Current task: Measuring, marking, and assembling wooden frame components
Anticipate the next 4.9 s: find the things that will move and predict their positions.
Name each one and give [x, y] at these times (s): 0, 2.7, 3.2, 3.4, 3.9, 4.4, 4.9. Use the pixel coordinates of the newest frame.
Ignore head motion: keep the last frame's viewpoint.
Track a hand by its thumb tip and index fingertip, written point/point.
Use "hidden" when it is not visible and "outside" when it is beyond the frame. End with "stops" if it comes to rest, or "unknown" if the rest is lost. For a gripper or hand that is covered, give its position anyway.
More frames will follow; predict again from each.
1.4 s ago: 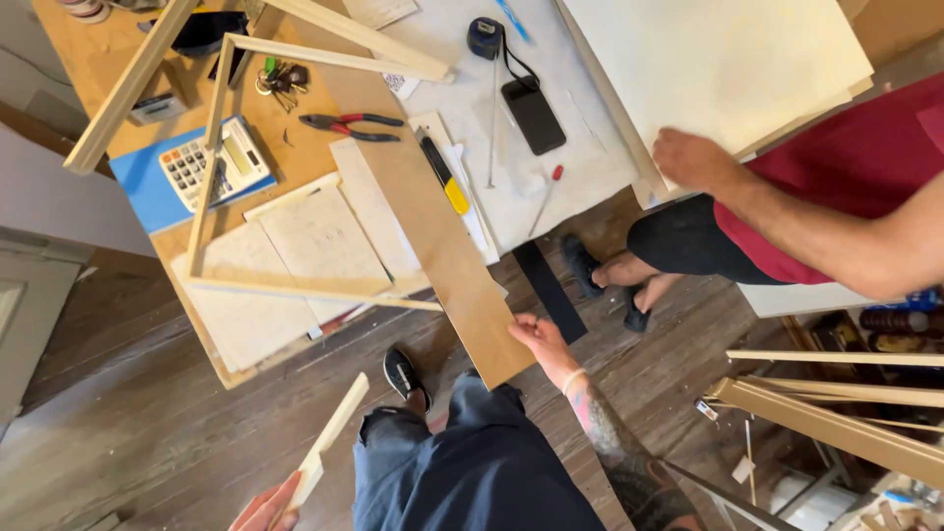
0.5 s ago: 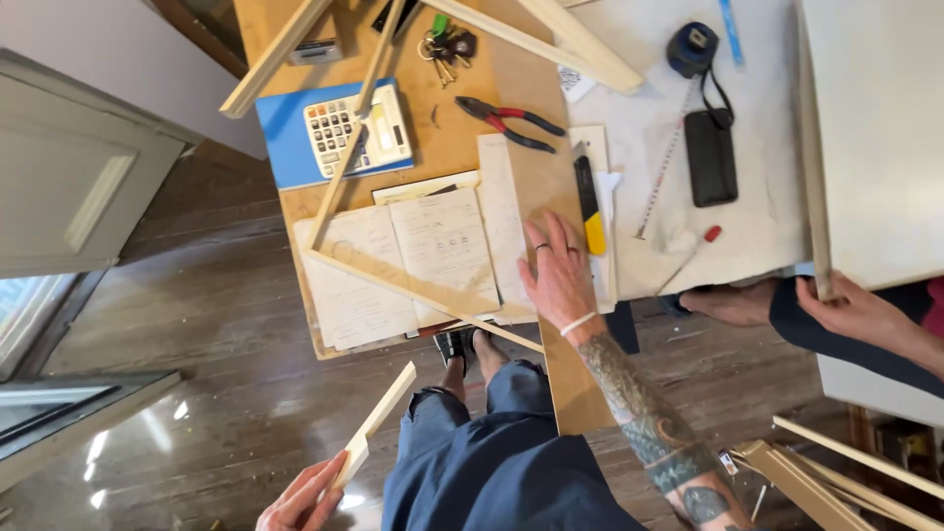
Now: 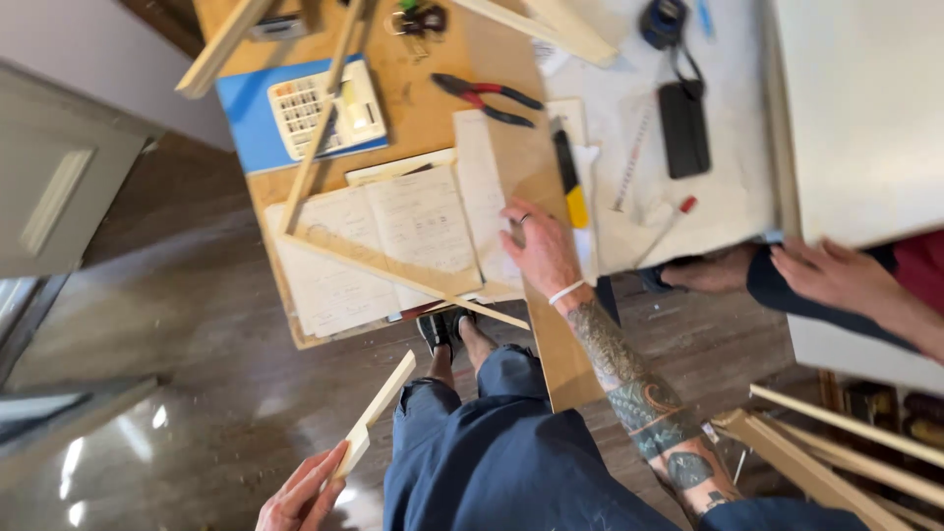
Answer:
wide L-shaped wooden moulding with overlapping strip: [358, 437] outside outside outside outside outside outside
left hand: [340, 483]/[347, 448] outside outside outside outside outside outside
right hand: [502, 235]/[505, 215] outside outside outside outside outside outside

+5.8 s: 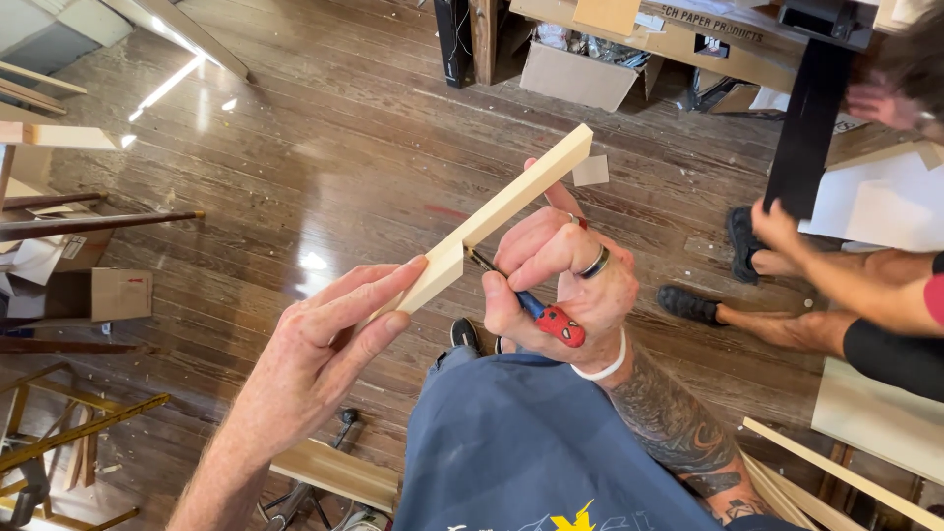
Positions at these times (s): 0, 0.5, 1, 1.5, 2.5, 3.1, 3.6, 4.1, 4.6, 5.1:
wide L-shaped wooden moulding with overlapping strip: [443, 264] [454, 258] [460, 253] [463, 250] [451, 215] [427, 126] [465, 171] [400, 133] [375, 86] [313, 86]
red and blue Spider-Man pen: [531, 304] [546, 291] [550, 289] [553, 279] [558, 244] [522, 241] [547, 256] [441, 257] [370, 248] [358, 242]
left hand: [401, 322]/[426, 267] [413, 315]/[437, 261] [420, 311]/[445, 257] [424, 308]/[446, 255] [415, 268]/[433, 216] [400, 157]/[419, 122] [423, 188]/[451, 166] [361, 161]/[391, 132] [355, 140]/[362, 92] [307, 137]/[297, 90]
right hand: [489, 270]/[524, 288] [499, 261]/[537, 275] [503, 259]/[544, 275] [508, 250]/[545, 263] [508, 219]/[537, 227] [479, 236]/[471, 229] [513, 233]/[518, 221] [381, 234]/[397, 219] [314, 250]/[339, 225] [318, 252]/[331, 238]

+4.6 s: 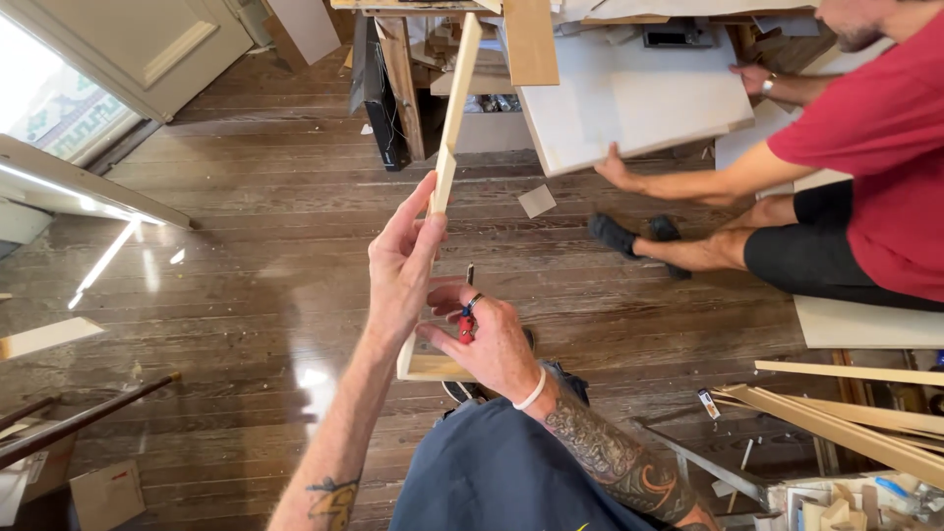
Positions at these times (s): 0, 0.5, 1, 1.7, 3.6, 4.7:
wide L-shaped wooden moulding with overlapping strip: [444, 174] [385, 193] [317, 159] [136, 63] hidden outside
red and blue Spider-Man pen: [468, 311] [441, 314] [394, 276] [281, 117] hidden outside
left hand: [439, 222]/[430, 183] [391, 235]/[368, 200] [332, 197]/[304, 170] [166, 76]/[132, 75] unknown
right hand: [421, 331]/[432, 302] [406, 337]/[415, 320] [359, 299]/[368, 284] [258, 144]/[263, 138] outside outside

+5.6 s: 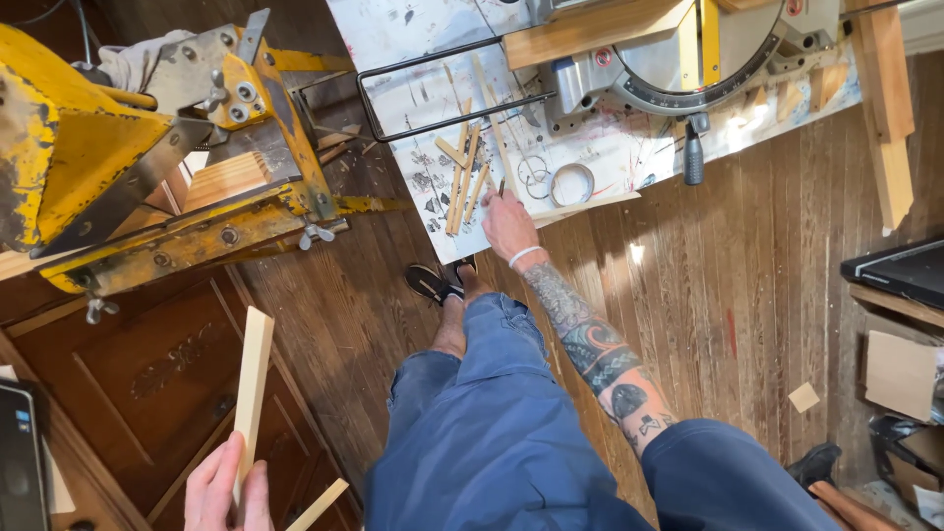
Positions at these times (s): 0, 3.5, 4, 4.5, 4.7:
wide L-shaped wooden moulding with overlapping strip: [249, 413] hidden hidden [893, 388] [881, 469]
right hand: [487, 209]/[484, 204] outside outside outside outside

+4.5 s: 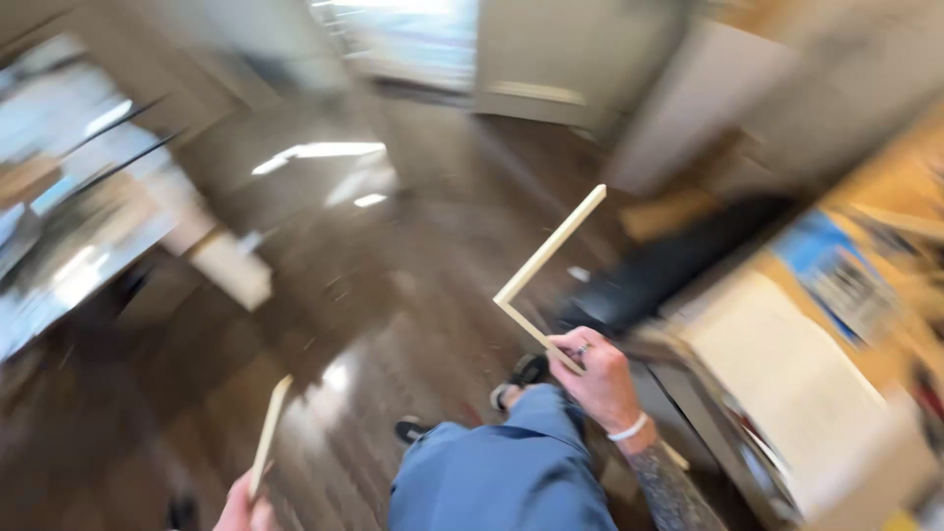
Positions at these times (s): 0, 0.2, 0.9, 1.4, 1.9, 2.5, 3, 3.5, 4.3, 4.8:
wide L-shaped wooden moulding with overlapping strip: [267, 440] outside outside outside outside outside outside outside stops
thin L-shaped wooden frame piece: [541, 338] [350, 380] outside outside outside outside outside outside outside outside
left hand: [238, 502]/[249, 494] outside outside outside outside outside outside outside outside outside
right hand: [546, 353]/[544, 343] [362, 388]/[349, 386] outside outside outside outside outside outside outside outside

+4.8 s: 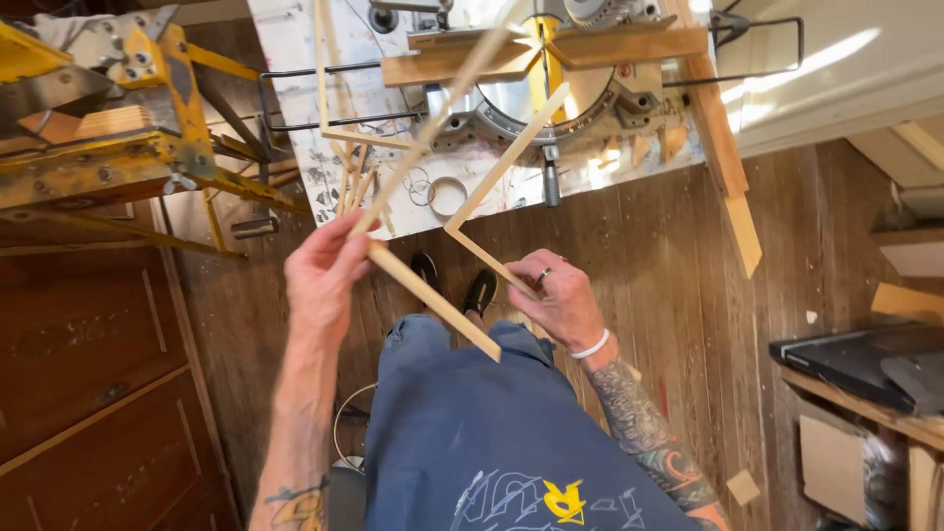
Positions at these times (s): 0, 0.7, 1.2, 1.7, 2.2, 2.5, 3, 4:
thin L-shaped wooden frame piece: [499, 267] [485, 263] [467, 256] [586, 203] [575, 159] [548, 163] [547, 226] [486, 282]
thin L-shaped wooden frame piece: [406, 162] [528, 155] [530, 130] [494, 113] [576, 161] [527, 319] [435, 287] [461, 283]
left hand: [366, 237]/[359, 213] [439, 214]/[435, 189] [399, 183]/[400, 155] [391, 187]/[392, 158] [475, 220]/[493, 183] [503, 192]/[551, 185] [551, 138]/[541, 157] [443, 173]/[428, 161]
right hand: [509, 285]/[506, 273] [480, 278]/[485, 265] [475, 279]/[477, 263] [556, 215]/[583, 206] [551, 187]/[578, 175] [525, 196]/[542, 176] [516, 227]/[529, 191] [488, 282]/[455, 212]

